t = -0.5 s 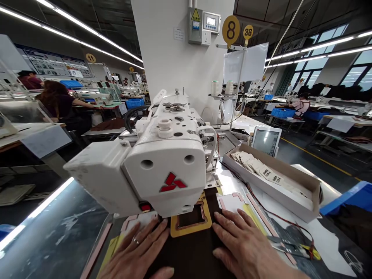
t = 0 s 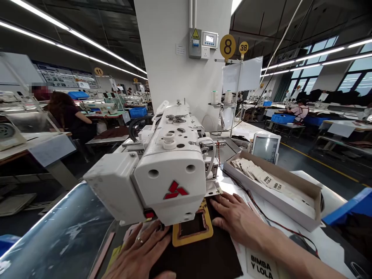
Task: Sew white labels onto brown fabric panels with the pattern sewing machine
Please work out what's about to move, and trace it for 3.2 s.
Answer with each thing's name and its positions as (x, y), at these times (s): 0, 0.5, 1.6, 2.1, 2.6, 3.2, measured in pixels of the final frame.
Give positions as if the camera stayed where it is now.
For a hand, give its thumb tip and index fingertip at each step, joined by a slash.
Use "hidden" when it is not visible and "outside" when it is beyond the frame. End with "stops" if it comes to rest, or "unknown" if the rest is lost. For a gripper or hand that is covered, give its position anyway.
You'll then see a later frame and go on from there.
left hand: (163, 272)/(171, 234) (169, 253)/(176, 227) (168, 253)/(177, 219) (165, 268)/(168, 232) (168, 249)/(171, 227) (166, 236)/(164, 234)
right hand: (212, 219)/(210, 202) (211, 232)/(206, 207) (215, 232)/(205, 220) (213, 225)/(211, 217) (219, 243)/(203, 222) (219, 242)/(212, 214)

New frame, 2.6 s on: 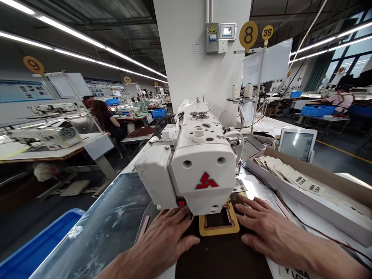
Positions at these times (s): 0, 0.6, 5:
brown fabric panel: (220, 245) (220, 245) (222, 235)
left hand: (196, 235)/(197, 216) (193, 223)/(191, 222) outside/(190, 263)
right hand: (246, 238)/(228, 215) (246, 236)/(236, 209) outside/(260, 257)

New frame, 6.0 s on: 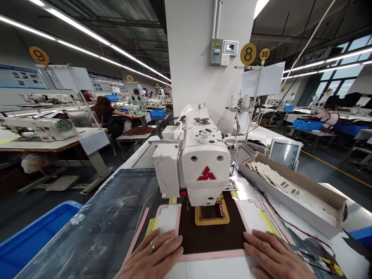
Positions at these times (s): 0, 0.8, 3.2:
left hand: outside/(186, 248) outside/(193, 253) unknown
right hand: (252, 272)/(243, 249) (267, 276)/(254, 247) (265, 278)/(254, 240)

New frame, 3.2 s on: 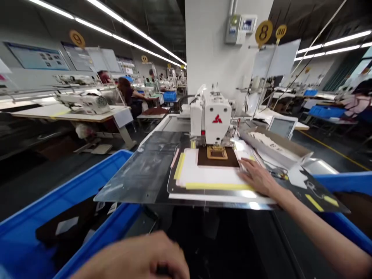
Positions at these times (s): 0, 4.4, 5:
left hand: outside (200, 165)/(202, 159) unknown

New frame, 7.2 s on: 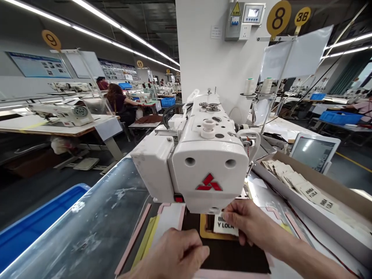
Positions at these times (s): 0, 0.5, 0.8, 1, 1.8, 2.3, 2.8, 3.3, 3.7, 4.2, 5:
white BIMBA Y LOLA label: (226, 223) (224, 223) (222, 223) (226, 219) (223, 224) (219, 223) (216, 224) (213, 223) (214, 222) (212, 223) (210, 223)
left hand: (204, 248)/(193, 270) (207, 242)/(213, 234) (208, 253)/(214, 238) (208, 251)/(214, 237) (204, 252)/(206, 250) (209, 256)/(216, 235) (210, 261)/(216, 232) (201, 242)/(209, 227) (209, 264)/(214, 234) (207, 261)/(215, 235) (203, 257)/(211, 233)

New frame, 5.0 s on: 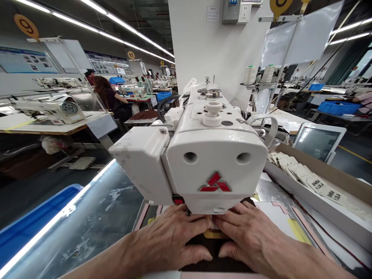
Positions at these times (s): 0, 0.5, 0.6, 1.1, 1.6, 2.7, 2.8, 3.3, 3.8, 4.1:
white BIMBA Y LOLA label: (214, 222) (222, 219) (222, 219) (214, 221) stops
left hand: (207, 259)/(216, 232) (207, 253)/(217, 233) (208, 253)/(216, 234) (205, 256)/(216, 228) (206, 262)/(216, 231) (206, 271)/(215, 235) (198, 262)/(210, 232) (196, 254)/(205, 231) (198, 254)/(206, 232) (198, 256)/(205, 234)
right hand: (217, 257)/(212, 227) (240, 237)/(231, 232) (238, 236)/(231, 233) (221, 264)/(214, 227) (222, 267)/(212, 224) (223, 262)/(212, 224) (223, 263)/(212, 225) (221, 263)/(213, 224) stops

